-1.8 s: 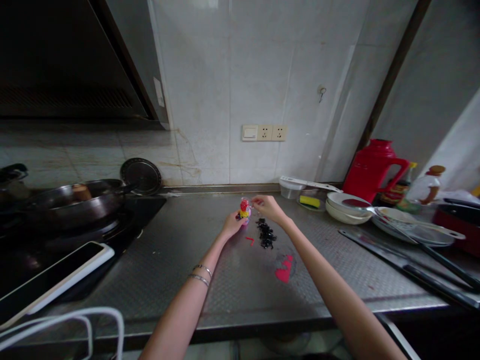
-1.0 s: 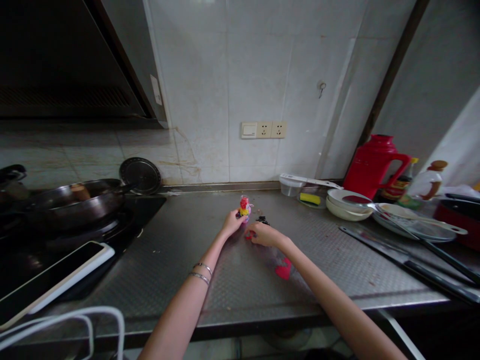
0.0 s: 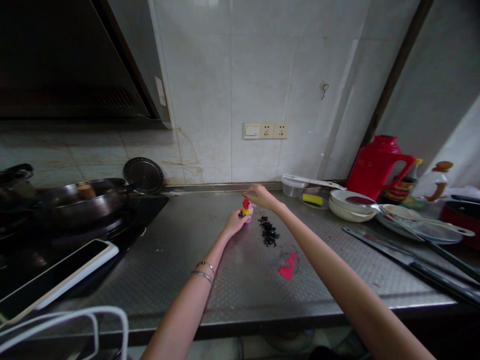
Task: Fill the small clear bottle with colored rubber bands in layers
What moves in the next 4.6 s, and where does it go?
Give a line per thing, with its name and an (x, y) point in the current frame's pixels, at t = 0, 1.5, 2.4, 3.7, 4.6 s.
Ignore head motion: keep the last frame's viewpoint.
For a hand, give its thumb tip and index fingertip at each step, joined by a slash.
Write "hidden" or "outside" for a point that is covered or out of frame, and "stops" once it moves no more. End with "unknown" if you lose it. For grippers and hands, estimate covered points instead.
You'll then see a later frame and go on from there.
right hand: (247, 195)/(246, 197) (245, 191)/(248, 203) (272, 225)/(266, 220) (271, 224)/(270, 223) (271, 223)/(270, 225)

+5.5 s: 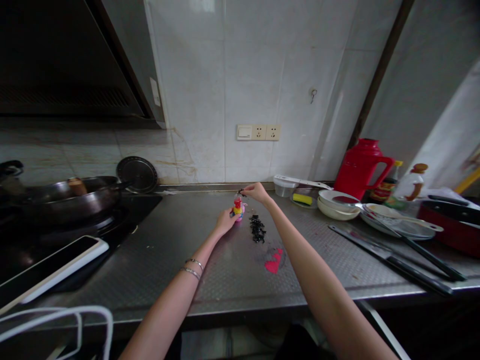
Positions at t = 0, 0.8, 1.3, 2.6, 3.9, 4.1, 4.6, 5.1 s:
small clear bottle with colored layers: (238, 208) (238, 208) (238, 209) (240, 208) (264, 205) stops
small bunch of black rubber bands: hidden hidden hidden hidden hidden hidden (258, 222) (260, 207)
left hand: (240, 215)/(239, 210) (240, 215)/(238, 209) (240, 215)/(239, 210) (242, 215)/(241, 209) (255, 218)/(259, 221) (257, 220)/(261, 221) (256, 222)/(259, 223) (259, 205)/(259, 204)

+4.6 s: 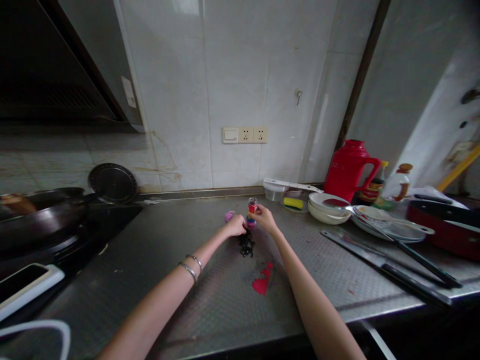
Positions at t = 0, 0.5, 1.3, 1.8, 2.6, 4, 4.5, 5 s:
small clear bottle with colored layers: (252, 212) (253, 212) (250, 213) (245, 216) (244, 213) (232, 216) (229, 222) (228, 223)
small bunch of black rubber bands: (247, 232) (248, 216) (251, 199) (244, 202) (244, 201) (232, 205) (229, 210) (227, 211)
left hand: (244, 232)/(247, 233) (246, 214)/(247, 212) (250, 199)/(253, 197) (246, 202)/(248, 201) (240, 192)/(247, 191) (237, 212)/(236, 205) (236, 218)/(233, 214) (235, 219)/(233, 214)
right hand: (251, 215)/(251, 209) (251, 214)/(251, 209) (249, 214)/(249, 210) (243, 215)/(243, 210) (242, 215)/(242, 211) (232, 219)/(232, 215) (228, 226)/(229, 219) (242, 203)/(233, 205)

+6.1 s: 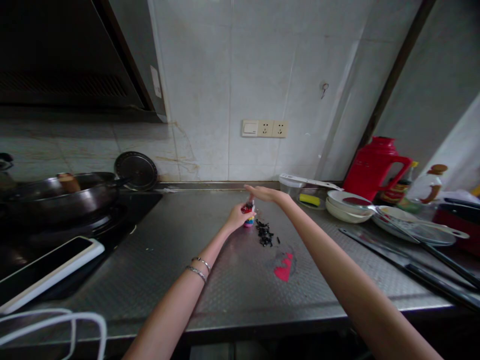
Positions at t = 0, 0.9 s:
right hand: (243, 188)/(250, 203) (283, 242)/(272, 236)

